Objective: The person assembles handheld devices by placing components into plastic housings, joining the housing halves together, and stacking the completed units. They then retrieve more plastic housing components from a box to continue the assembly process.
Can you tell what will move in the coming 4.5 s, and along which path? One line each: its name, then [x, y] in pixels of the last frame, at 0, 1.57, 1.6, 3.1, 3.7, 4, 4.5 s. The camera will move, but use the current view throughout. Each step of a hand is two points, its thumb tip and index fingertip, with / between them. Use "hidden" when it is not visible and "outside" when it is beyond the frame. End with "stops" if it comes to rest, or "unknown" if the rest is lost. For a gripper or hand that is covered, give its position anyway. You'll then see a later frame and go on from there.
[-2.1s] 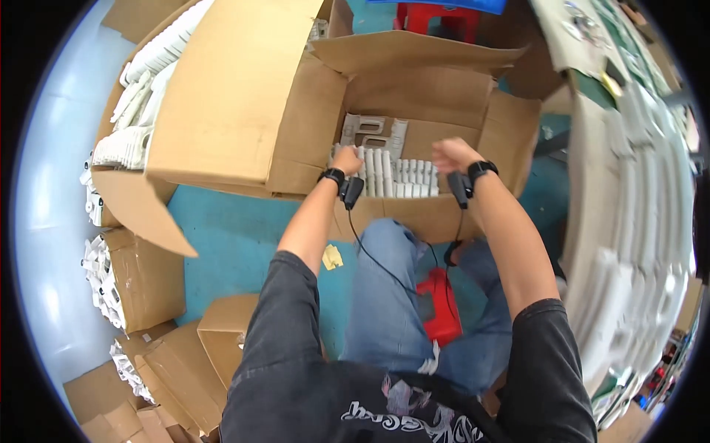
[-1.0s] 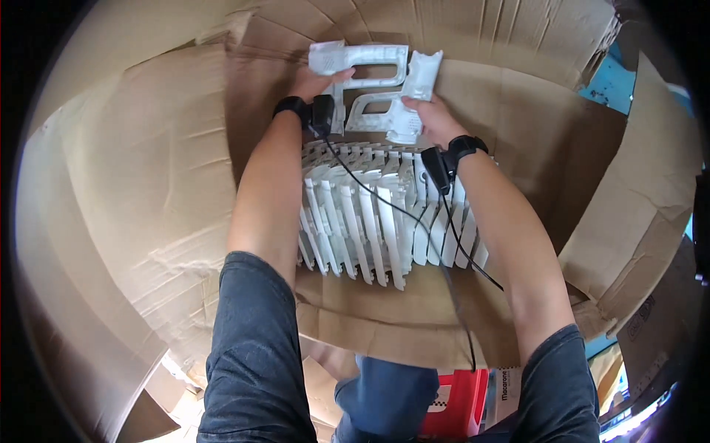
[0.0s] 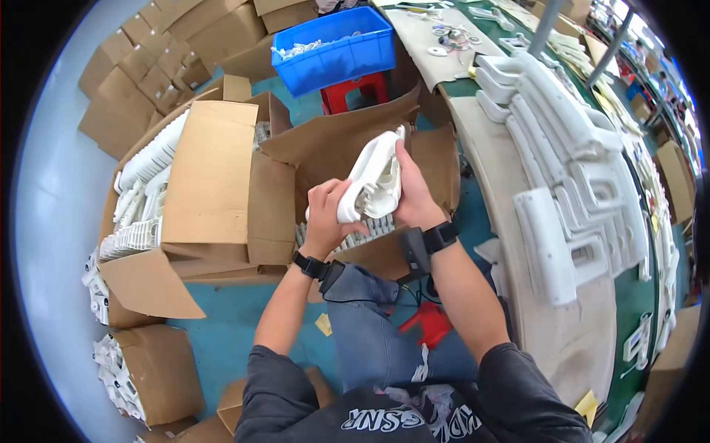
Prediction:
white plastic housing half: [363, 175] [458, 292] [458, 291] [555, 249] [567, 241] stops
white plastic housing half: [384, 190] [640, 205] [640, 204] [620, 180] stops
left hand: [367, 221]/[348, 184] [421, 257]/[464, 260] [420, 257]/[464, 260] [543, 290]/[536, 225] [398, 211]/[395, 203] [326, 230]/[318, 226] [334, 237]/[323, 243]
right hand: [400, 142]/[372, 146] [639, 233]/[652, 216] [638, 233]/[651, 216] [594, 285]/[586, 260] [438, 279]/[412, 274] [369, 200]/[369, 203] [329, 236]/[353, 225]

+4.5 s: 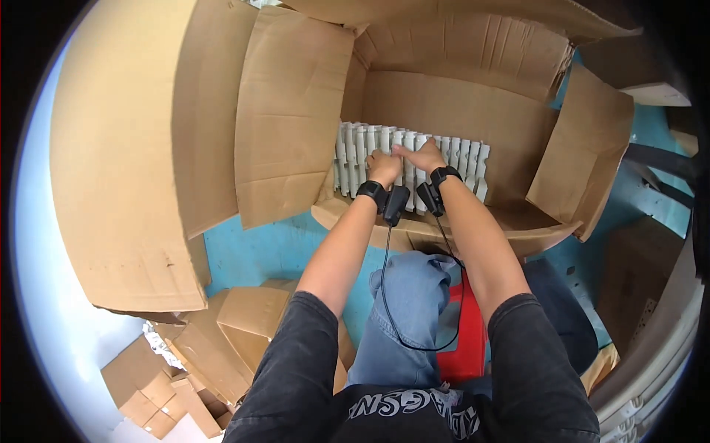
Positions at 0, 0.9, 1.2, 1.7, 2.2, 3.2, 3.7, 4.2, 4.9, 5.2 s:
pair of white plastic housing halves: [390, 150] [413, 137] [403, 130] [378, 126] [462, 324] [462, 437] outside outside [454, 417] [454, 440]
pair of white plastic housing halves: [414, 150] [442, 158] [443, 159] [502, 137] hidden outside outside outside hidden hidden
left hand: [398, 155]/[379, 152] [427, 159]/[391, 128] [412, 155]/[389, 132] [385, 142]/[383, 122] [423, 361]/[453, 310] outside/[459, 429] outside/[480, 440] outside [405, 436]/[465, 406] outside/[459, 430]
right hand: [391, 151]/[430, 138] [427, 158]/[476, 154] [435, 151]/[478, 142] [499, 139]/[540, 75] unknown

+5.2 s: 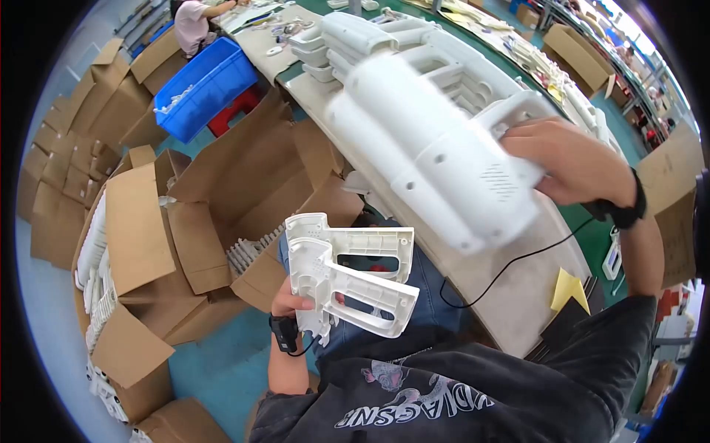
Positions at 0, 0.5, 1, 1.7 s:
pair of white plastic housing halves: [333, 271] [327, 248] [362, 148] [317, 147]
pair of white plastic housing halves: [446, 150] [418, 121] [445, 138] [443, 123]
left hand: [307, 306]/[328, 265] [302, 288]/[323, 246] [339, 189]/[351, 139] [310, 203]/[320, 156]
right hand: [533, 187]/[511, 164] [476, 146]/[463, 133] [479, 153]/[465, 134] [481, 134]/[469, 86]

